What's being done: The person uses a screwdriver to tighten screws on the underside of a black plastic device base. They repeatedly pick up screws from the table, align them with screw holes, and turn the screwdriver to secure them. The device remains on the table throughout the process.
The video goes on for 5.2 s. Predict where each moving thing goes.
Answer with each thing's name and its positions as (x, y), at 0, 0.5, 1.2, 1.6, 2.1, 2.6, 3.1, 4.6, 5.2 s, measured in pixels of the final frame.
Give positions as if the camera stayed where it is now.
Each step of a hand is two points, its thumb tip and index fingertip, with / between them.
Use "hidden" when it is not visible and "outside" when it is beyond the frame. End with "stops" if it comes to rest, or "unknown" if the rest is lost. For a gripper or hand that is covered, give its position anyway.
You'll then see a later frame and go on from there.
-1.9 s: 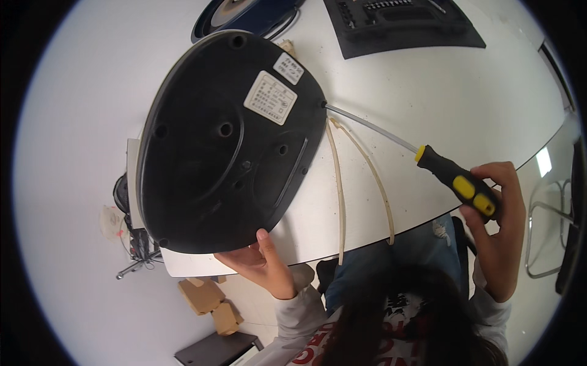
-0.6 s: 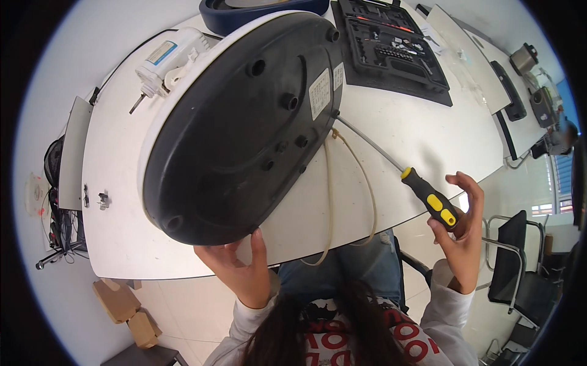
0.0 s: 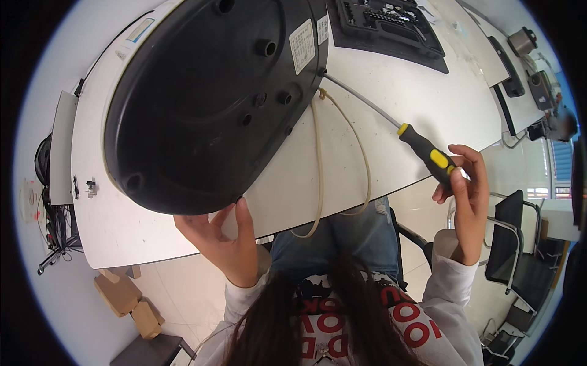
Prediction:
left hand: (240, 198)/(177, 192) (237, 201)/(178, 195) (230, 207)/(178, 199) (232, 206)/(177, 200) (231, 204)/(178, 199) (239, 204)/(178, 197) (234, 204)/(177, 198) (244, 202)/(183, 194) (241, 201)/(182, 193)
right hand: (448, 174)/(453, 146) (449, 169)/(450, 148) (427, 179)/(447, 146) (425, 184)/(455, 134) (450, 165)/(445, 145) (450, 165)/(458, 140) (428, 178)/(455, 138) (439, 164)/(448, 136) (437, 166)/(446, 138)

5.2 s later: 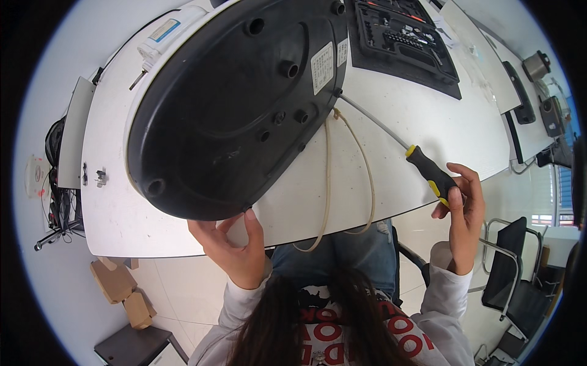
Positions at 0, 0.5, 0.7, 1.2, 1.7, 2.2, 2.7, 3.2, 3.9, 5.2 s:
right hand: (442, 193)/(453, 165) (436, 197)/(458, 160) (448, 189)/(457, 162) (436, 193)/(460, 157) (462, 177)/(453, 163) (446, 189)/(476, 150) (433, 201)/(459, 153) (452, 182)/(465, 153) (440, 192)/(467, 155) (437, 198)/(451, 197)

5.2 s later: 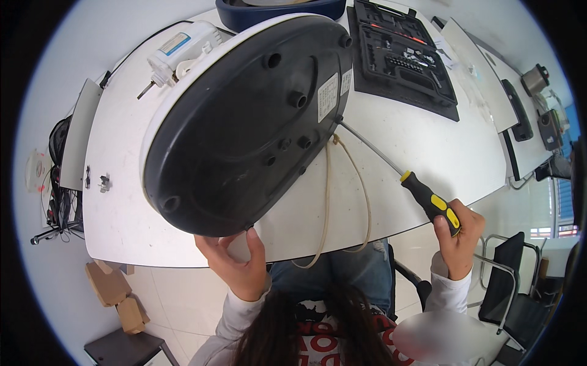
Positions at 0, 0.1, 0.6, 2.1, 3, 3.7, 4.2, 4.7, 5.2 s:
black and yellow screwdriver: (407, 178) (407, 178) (410, 176) (417, 172) (414, 172) (403, 176) (405, 176) (401, 170) (398, 174)
black plastic device base: (249, 125) (248, 125) (249, 125) (274, 131) (256, 122) stops
left hand: (250, 229)/(197, 214) (250, 230)/(196, 214) (251, 228)/(199, 214) (265, 229)/(209, 198) (168, 152)/(168, 145) (172, 153)/(163, 135) (175, 142)/(171, 123) (205, 129)/(202, 117) (211, 130)/(209, 122)
right hand: (431, 219)/(445, 217) (433, 216)/(435, 216) (430, 216)/(452, 197) (451, 190)/(431, 197) (453, 189)/(428, 191) (439, 199)/(422, 193) (435, 203)/(426, 191) (410, 218)/(431, 192) (406, 232)/(435, 202)

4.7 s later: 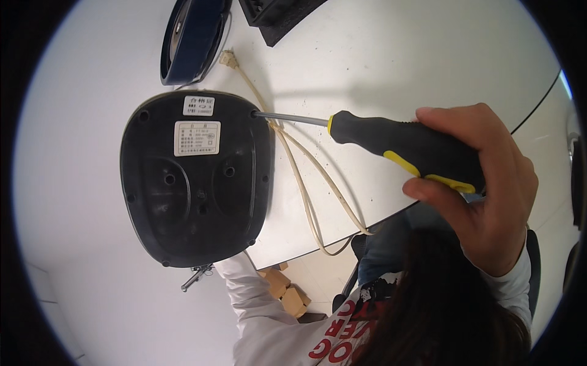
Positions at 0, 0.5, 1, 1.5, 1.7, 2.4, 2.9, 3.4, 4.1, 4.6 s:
black and yellow screwdriver: (338, 126) (334, 137) (333, 137) (329, 156) (337, 145) (335, 140) (336, 142) (345, 131) (346, 124) (338, 138)
black plastic device base: (197, 178) (197, 178) (197, 178) (197, 178) (197, 178) (182, 150) (185, 151) (186, 142) (195, 118) (175, 152)
left hand: (208, 180)/(208, 168) (212, 177)/(214, 167) (210, 173)/(213, 166) (182, 178)/(188, 172) (144, 168)/(152, 162) (129, 96)/(139, 92) (130, 93)/(142, 89) stops
right hand: (414, 186)/(429, 127) (406, 215)/(424, 159) (388, 257)/(432, 148) (401, 222)/(390, 185) (403, 215)/(400, 188) (391, 230)/(422, 153) (398, 209)/(406, 149) (416, 204)/(418, 127) (403, 213)/(429, 130) (395, 218)/(425, 137)

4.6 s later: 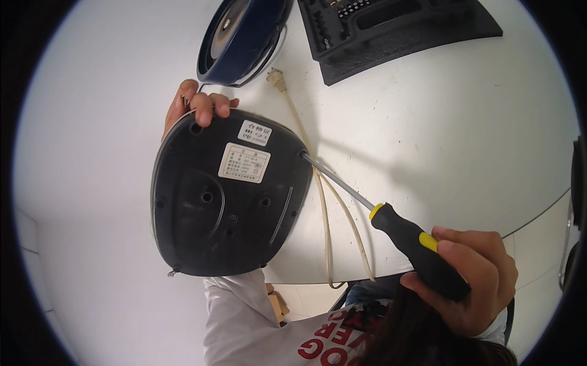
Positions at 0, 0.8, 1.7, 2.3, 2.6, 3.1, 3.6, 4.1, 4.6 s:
black and yellow screwdriver: (380, 215) (392, 215) (428, 162) stops
black plastic device base: (229, 192) (241, 181) (226, 229) (220, 233) (219, 237) (220, 238) (219, 233) (220, 231) (227, 223)
beige power cord: (316, 171) (316, 171) (316, 171) (306, 198) (304, 193) (291, 192) (283, 186) (276, 184) (276, 174)
small silver screw: hidden hidden (154, 164) (148, 183) hidden hidden hidden hidden (136, 182)
left hand: (175, 95)/(190, 97) (188, 83)/(199, 83) (147, 154)/(157, 164) (139, 174)/(146, 180) (137, 179)/(143, 187) (137, 187)/(143, 192) (133, 180)/(138, 189) (127, 184)/(134, 191) (130, 176)/(139, 183)
right hand: (403, 281)/(446, 241) (466, 258)/(475, 239) (458, 207)/(471, 179) (319, 204)/(320, 200) (304, 201)/(308, 200) (301, 200)/(300, 198) (292, 194)/(291, 188) (285, 190)/(281, 186) (282, 183)/(281, 178)

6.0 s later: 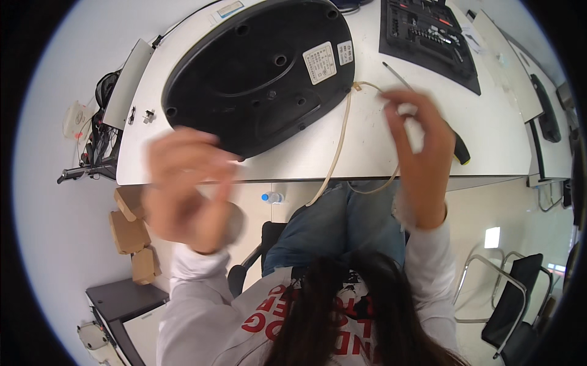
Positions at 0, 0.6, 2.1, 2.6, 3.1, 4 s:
black and yellow screwdriver: (456, 144) (456, 144) (425, 177) (421, 184) (427, 188) (416, 190)
small silver screw: hidden (323, 184) (314, 150) (303, 155) (303, 159) (299, 153)
left hand: (231, 166)/(218, 153) (318, 191)/(318, 180) (313, 154)/(310, 150) (305, 161)/(304, 157) (298, 166)/(303, 161) (243, 152)/(215, 133)
right hand: (379, 116)/(380, 101) (329, 188)/(326, 175) (450, 208)/(455, 180) (448, 212)/(451, 184) (449, 218)/(459, 190) (441, 228)/(451, 197)

